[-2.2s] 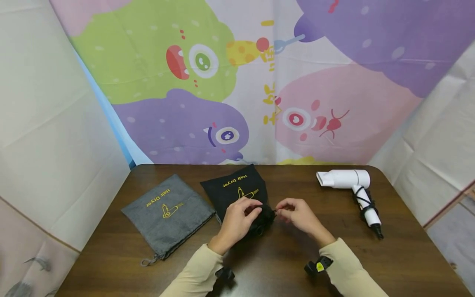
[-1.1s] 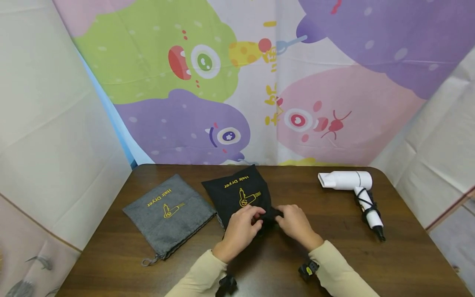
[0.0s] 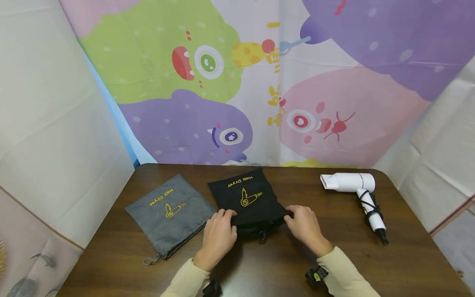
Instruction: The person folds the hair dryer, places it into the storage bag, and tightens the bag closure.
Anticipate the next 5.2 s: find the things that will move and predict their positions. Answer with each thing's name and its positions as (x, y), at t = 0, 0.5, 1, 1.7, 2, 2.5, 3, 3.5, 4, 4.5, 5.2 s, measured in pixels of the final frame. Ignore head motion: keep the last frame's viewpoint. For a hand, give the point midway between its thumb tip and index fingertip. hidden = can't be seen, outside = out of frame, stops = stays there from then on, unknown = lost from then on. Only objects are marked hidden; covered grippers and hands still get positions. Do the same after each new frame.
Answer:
black drawstring hair dryer bag: (247, 200) (247, 200) (247, 200) (249, 212) (249, 216) (249, 216) (248, 217) (249, 218) (249, 221) (250, 224) (253, 224)
left hand: (232, 217) (223, 226) (219, 213) (212, 192) (214, 194) (214, 189) (212, 194) (205, 194) (193, 200) (176, 214) (182, 227)
right hand: (281, 209) (280, 212) (278, 208) (282, 191) (281, 189) (287, 197) (292, 186) (300, 186) (313, 190) (349, 202) (350, 209)

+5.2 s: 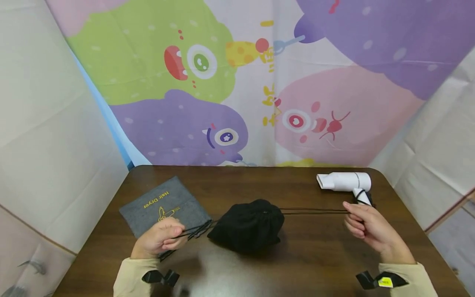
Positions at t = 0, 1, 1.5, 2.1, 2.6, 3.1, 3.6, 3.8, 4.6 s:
black drawstring hair dryer bag: (249, 226) (252, 225) (255, 226) (258, 228) (259, 226) (258, 210) (259, 197) (260, 197) (262, 199)
left hand: (176, 230) (195, 224) (224, 204) (234, 215) (232, 221) (240, 213) (243, 203) (244, 202) (240, 202)
right hand: (346, 209) (316, 223) (291, 215) (281, 213) (280, 220) (276, 214) (275, 202) (277, 202) (288, 204)

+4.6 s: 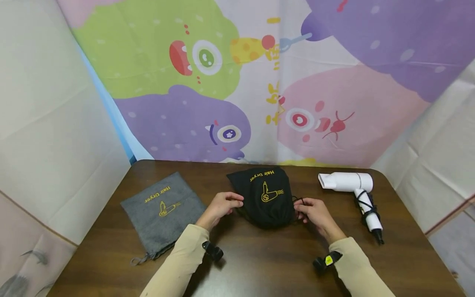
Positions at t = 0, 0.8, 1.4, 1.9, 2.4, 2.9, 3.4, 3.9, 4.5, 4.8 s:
left hand: (241, 199) (224, 191) (236, 183) (249, 176) (267, 171) (285, 168) (293, 170) (301, 176) (314, 189) (313, 192)
right hand: (289, 203) (312, 198) (310, 198) (315, 198) (326, 197) (342, 196) (363, 200) (361, 206) (358, 210) (353, 209)

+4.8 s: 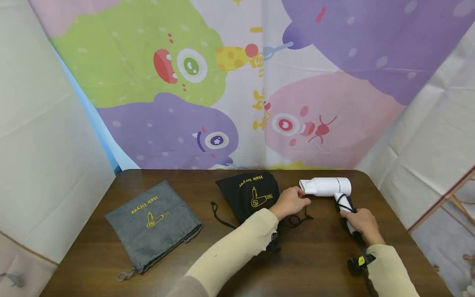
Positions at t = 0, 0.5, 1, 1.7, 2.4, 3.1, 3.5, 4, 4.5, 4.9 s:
white folding hair dryer: (337, 193) (331, 193) (323, 194) (322, 189) (315, 185) (306, 182) (299, 181) (292, 180) (288, 181) (283, 182)
left hand: (301, 194) (300, 194) (288, 185) (286, 180) (282, 176) (275, 175) (268, 175) (260, 176) (255, 177) (249, 180)
right hand: (341, 209) (334, 212) (328, 215) (327, 211) (323, 207) (318, 203) (311, 200) (304, 200) (300, 202) (296, 201)

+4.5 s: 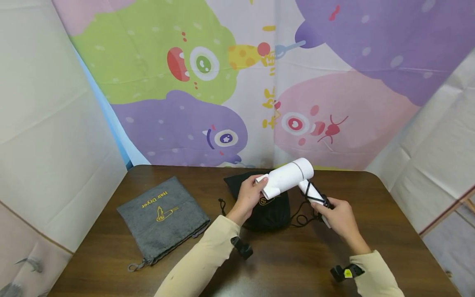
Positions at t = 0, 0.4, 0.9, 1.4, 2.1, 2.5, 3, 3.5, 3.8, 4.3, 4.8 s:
white folding hair dryer: (297, 180) (291, 181) (284, 184) (277, 189) (270, 194) (266, 197) (261, 204) (254, 211) (253, 212) (252, 213) (250, 215)
left hand: (263, 176) (258, 178) (252, 181) (248, 185) (244, 190) (243, 192) (244, 196) (246, 201) (245, 204) stops
right hand: (308, 202) (305, 201) (300, 203) (295, 207) (289, 209) (287, 212) (283, 215) (277, 219) (276, 219) (274, 221) (276, 224)

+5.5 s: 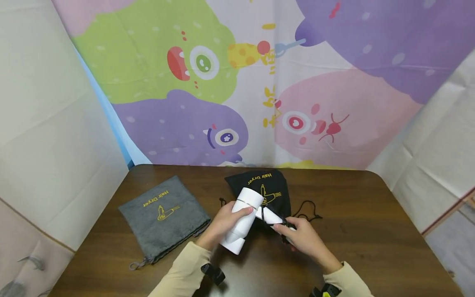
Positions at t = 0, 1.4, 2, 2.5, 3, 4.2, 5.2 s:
white folding hair dryer: (250, 215) (263, 215) (260, 218) (257, 217) (252, 215) (250, 217) hidden
left hand: (245, 204) (255, 201) (253, 203) (250, 203) (243, 199) (231, 196) (209, 206)
right hand: (273, 225) (272, 217) (269, 217) (264, 217) (261, 220) (262, 223) unknown

